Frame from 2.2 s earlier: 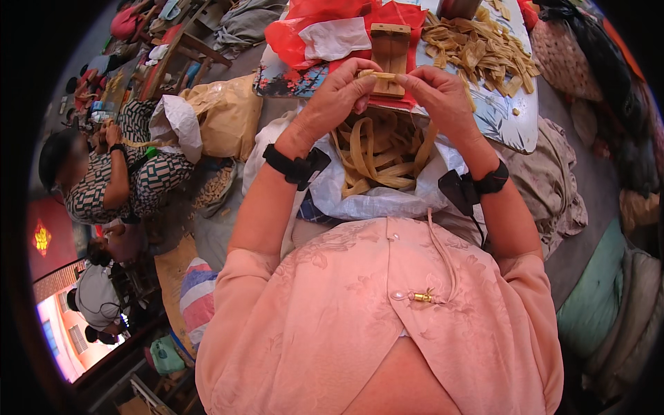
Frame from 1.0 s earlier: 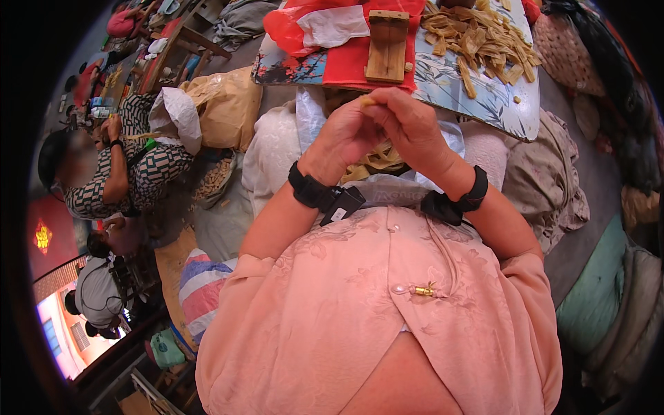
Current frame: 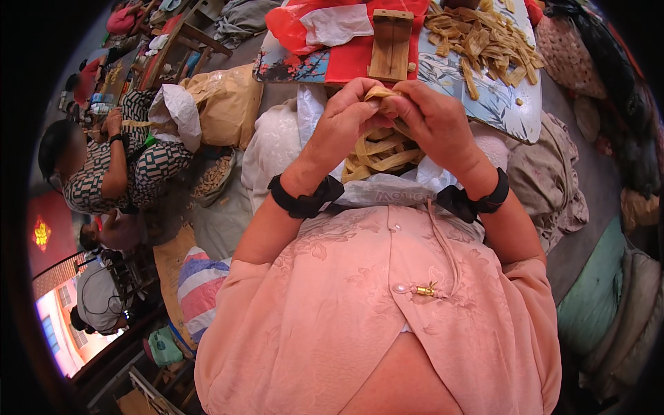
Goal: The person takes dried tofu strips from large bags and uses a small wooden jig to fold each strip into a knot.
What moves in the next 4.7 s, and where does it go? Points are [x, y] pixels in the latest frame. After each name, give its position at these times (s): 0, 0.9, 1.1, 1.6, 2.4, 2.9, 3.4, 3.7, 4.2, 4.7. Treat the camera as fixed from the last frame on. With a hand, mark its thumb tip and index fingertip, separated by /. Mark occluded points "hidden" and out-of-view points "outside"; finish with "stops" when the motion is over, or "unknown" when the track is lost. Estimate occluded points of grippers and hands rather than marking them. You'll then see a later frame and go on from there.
long tan dried tofu strip: [380, 93] [393, 75] [391, 84] [389, 55] [359, 104] [375, 98] [384, 95] [374, 97] [388, 73] [401, 111]
left hand: [373, 104]/[383, 94] [376, 75]/[374, 59] [376, 87]/[384, 76] [376, 57]/[380, 55] [376, 88]/[399, 106] [364, 88]/[386, 98] [369, 99]/[380, 81] [364, 97]/[372, 83] [386, 85]/[388, 87] [388, 101]/[393, 75]
right hand: [390, 104]/[394, 100] [424, 63]/[421, 74] [398, 82]/[399, 89] [406, 58]/[407, 70] [378, 114]/[376, 103] [371, 130]/[370, 119] [389, 87]/[386, 96] [381, 107]/[389, 105] [400, 81]/[389, 84] [399, 90]/[397, 96]

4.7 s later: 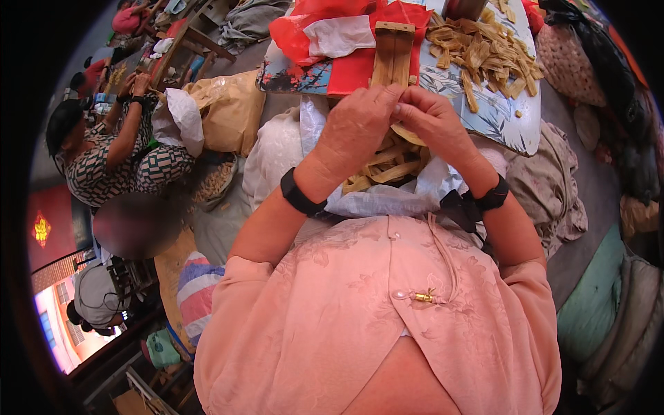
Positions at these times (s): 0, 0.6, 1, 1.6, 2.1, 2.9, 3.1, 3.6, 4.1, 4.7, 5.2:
long tan dried tofu strip: [400, 124] [393, 75] [405, 77] [363, 135] [391, 114] [383, 113] [400, 89] [392, 93] [376, 109] [390, 64] [352, 113]
left hand: [387, 114]/[393, 89] [376, 72]/[382, 75] [374, 65]/[373, 63] [376, 117]/[391, 116] [374, 126]/[379, 116] [378, 102]/[386, 99] [388, 105]/[391, 94] [371, 93]/[373, 76] [366, 97]/[362, 94] [375, 63]/[372, 64] [376, 112]/[399, 127]
right hand: [398, 104]/[397, 109] [408, 77]/[410, 82] [412, 67]/[413, 73] [375, 143]/[372, 130] [391, 108]/[389, 113] [396, 122]/[385, 119] [406, 98]/[407, 104] [423, 89]/[425, 97] [385, 121]/[390, 131] [404, 67]/[408, 74] [374, 121]/[378, 114]

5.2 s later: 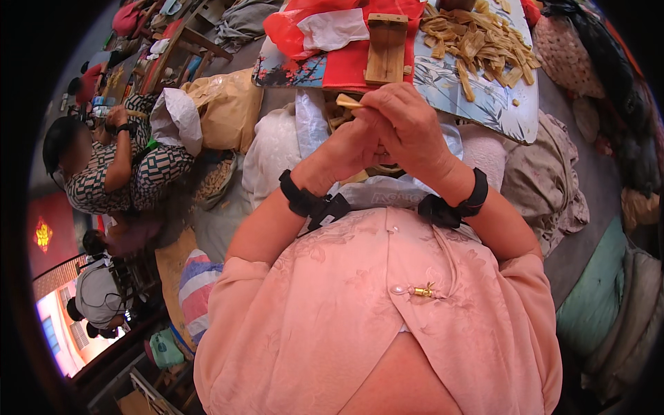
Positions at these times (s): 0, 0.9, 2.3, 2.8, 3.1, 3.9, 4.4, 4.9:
long tan dried tofu strip: [350, 103] [373, 115] [385, 92] [379, 92] [382, 62] [366, 91] [380, 102] [368, 106]
left hand: [374, 102]/[398, 117] [353, 111]/[372, 86] [374, 95]/[377, 74] [367, 90]/[369, 84] [375, 65]/[381, 61] [385, 111]/[401, 130] [388, 122]/[399, 124] [361, 108]/[367, 98]
right hand: [371, 110]/[374, 103] [379, 99]/[373, 110] [407, 87]/[412, 93] [388, 96]/[389, 107] [399, 64]/[401, 74] [375, 105]/[380, 94] [382, 95]/[380, 97] [381, 108]/[380, 116]

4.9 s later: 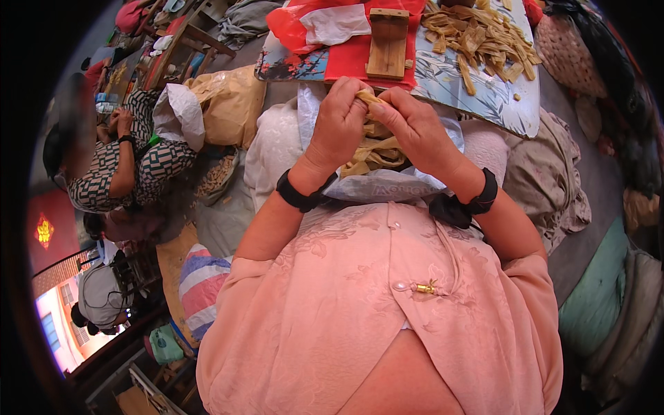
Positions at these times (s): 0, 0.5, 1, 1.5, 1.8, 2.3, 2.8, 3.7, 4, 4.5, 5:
long tan dried tofu strip: [368, 99] [381, 81] [384, 80] [374, 99] [388, 60] [401, 63] [357, 113] [366, 100] [372, 102] [390, 89] [391, 121]
left hand: [361, 101]/[367, 91] [372, 91]/[376, 86] [366, 88]/[360, 71] [357, 93]/[361, 86] [370, 61]/[377, 61] [368, 62]/[363, 59] [364, 96]/[387, 98] [361, 98]/[369, 86] [371, 97]/[372, 83] [364, 87]/[366, 81] [379, 114]/[385, 99]
right hand: [381, 101]/[380, 109] [389, 85]/[386, 92] [423, 69]/[420, 83] [384, 106]/[387, 116] [403, 63]/[402, 74] [409, 59]/[413, 64] [370, 122]/[366, 108] [382, 108]/[384, 107] [391, 102]/[380, 107] [430, 71]/[418, 85] [392, 94]/[392, 100]

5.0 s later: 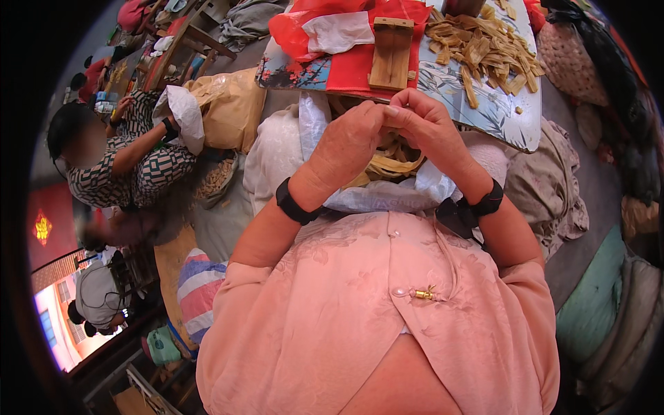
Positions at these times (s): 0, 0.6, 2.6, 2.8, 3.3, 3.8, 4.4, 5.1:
long tan dried tofu strip: [392, 135] [394, 72] [368, 111] [372, 114] [391, 109] [387, 126] [378, 92] [403, 69]
left hand: [380, 127]/[387, 112] [378, 74]/[383, 74] [364, 116]/[372, 108] [370, 114]/[377, 107] [377, 105]/[378, 99] [382, 125]/[385, 96] [365, 88]/[368, 80] [362, 67]/[362, 68]
right hand: [394, 108]/[394, 114] [411, 72]/[414, 75] [380, 121]/[386, 117] [387, 119]/[380, 118] [410, 91]/[398, 107] [388, 105]/[387, 112] [386, 100]/[388, 111] [412, 65]/[414, 71]

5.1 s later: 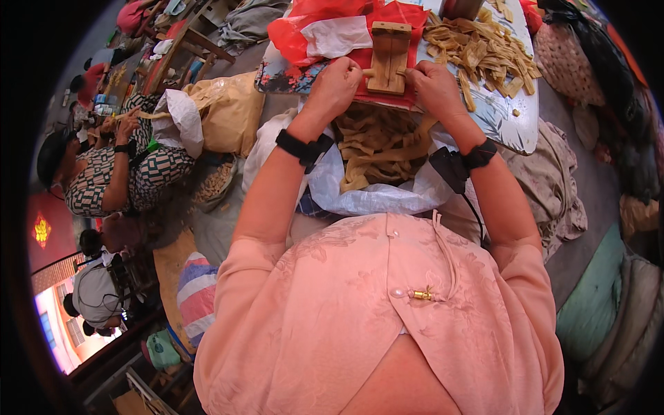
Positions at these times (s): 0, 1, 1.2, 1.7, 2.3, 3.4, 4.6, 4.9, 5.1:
long tan dried tofu strip: [402, 73] [370, 108] [377, 115] [370, 112] [373, 132] [387, 118] [383, 108] [379, 90] [380, 83]
left hand: [361, 71]/[361, 72] [375, 115]/[383, 113] [378, 126]/[380, 119] [367, 111]/[374, 108] [369, 122]/[374, 116] [369, 109]/[369, 107] [371, 116]/[370, 109] [362, 83]/[362, 83] [365, 77]/[365, 74]
right hand: [411, 69]/[413, 75] [374, 120]/[373, 112] [383, 105]/[381, 111] [378, 120]/[379, 124] [382, 141]/[370, 138] [413, 99]/[411, 110] [402, 111]/[403, 120] [390, 95]/[395, 104] [395, 83]/[400, 90]

